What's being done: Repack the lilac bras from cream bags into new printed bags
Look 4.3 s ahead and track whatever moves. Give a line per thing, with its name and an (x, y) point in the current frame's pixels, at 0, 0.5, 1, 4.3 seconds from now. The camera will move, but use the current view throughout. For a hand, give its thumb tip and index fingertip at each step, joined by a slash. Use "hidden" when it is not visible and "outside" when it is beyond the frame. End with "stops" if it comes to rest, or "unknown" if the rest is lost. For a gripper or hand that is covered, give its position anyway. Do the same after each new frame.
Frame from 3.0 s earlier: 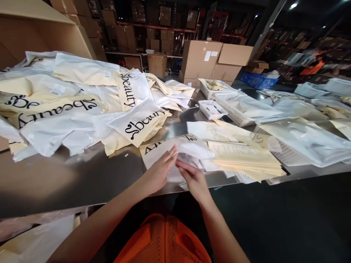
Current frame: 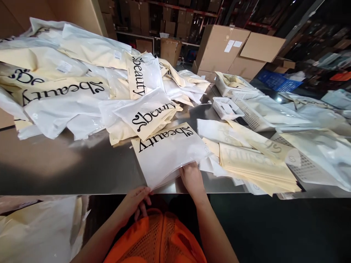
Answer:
cream and white printed zip bag: (169, 153) (167, 155) (162, 165) hidden
left hand: (151, 185)/(153, 195) (133, 184)/(135, 191) (190, 185)/(186, 201) (140, 182)/(139, 167)
right hand: (179, 166)/(177, 169) (201, 155)/(204, 168) (189, 185)/(194, 195) unknown

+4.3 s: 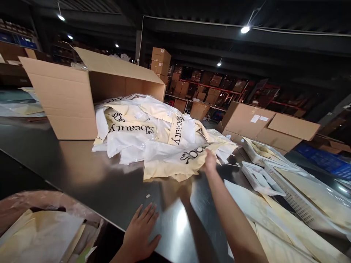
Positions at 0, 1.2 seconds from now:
left hand: (157, 233)/(161, 214) (159, 183)/(157, 168)

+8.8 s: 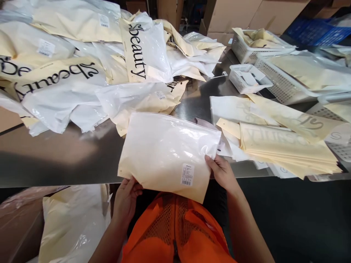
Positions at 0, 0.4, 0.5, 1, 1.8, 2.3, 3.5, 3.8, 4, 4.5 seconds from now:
cream printed zip bag with barcode label: (169, 154) (172, 156) (173, 160) (170, 176) (18, 165) (82, 169) stops
lilac bra with hang tag: (211, 129) (211, 129) (211, 129) (196, 137) (181, 145) (184, 145) (195, 145) (184, 145) stops
clear plastic bra cup insert: hidden hidden hidden hidden hidden hidden (203, 147) (179, 156) (177, 155) (152, 149)
left hand: (136, 175)/(135, 178) (139, 180)/(138, 183) (140, 183)/(140, 191) (154, 185)/(157, 172) (94, 176)/(99, 166) (162, 177)/(158, 147) (166, 139)/(172, 135) (162, 142)/(158, 141) (157, 146)/(150, 150) (153, 145)/(146, 138)

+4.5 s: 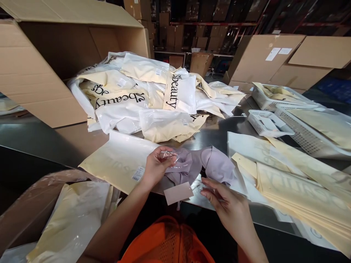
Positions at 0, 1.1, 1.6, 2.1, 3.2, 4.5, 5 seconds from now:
cream printed zip bag with barcode label: (123, 161) (123, 161) (123, 161) (123, 161) (123, 161) (128, 167) (180, 155)
lilac bra with hang tag: (200, 165) (200, 165) (197, 166) (195, 164) (200, 163) (243, 184) (270, 211)
clear plastic bra cup insert: (174, 161) (186, 174) hidden hidden hidden hidden hidden
left hand: (177, 157)/(171, 151) (169, 163)/(171, 159) unknown
right hand: (206, 190)/(203, 181) (199, 176)/(201, 172) (222, 169)/(224, 168) (214, 178)/(219, 183) (248, 157)/(261, 153) (240, 188)/(240, 182) (252, 211)/(243, 196)

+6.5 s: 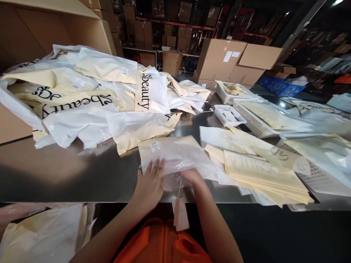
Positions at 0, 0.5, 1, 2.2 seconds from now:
cream printed zip bag with barcode label: (178, 159) (177, 162) (174, 164) (172, 169)
left hand: (159, 177)/(165, 161) (159, 165)/(164, 153) (156, 176)/(161, 163) (141, 194)/(132, 209)
right hand: (180, 166)/(179, 175) (172, 210)/(173, 220) (170, 208)/(172, 201) (155, 188)/(157, 207)

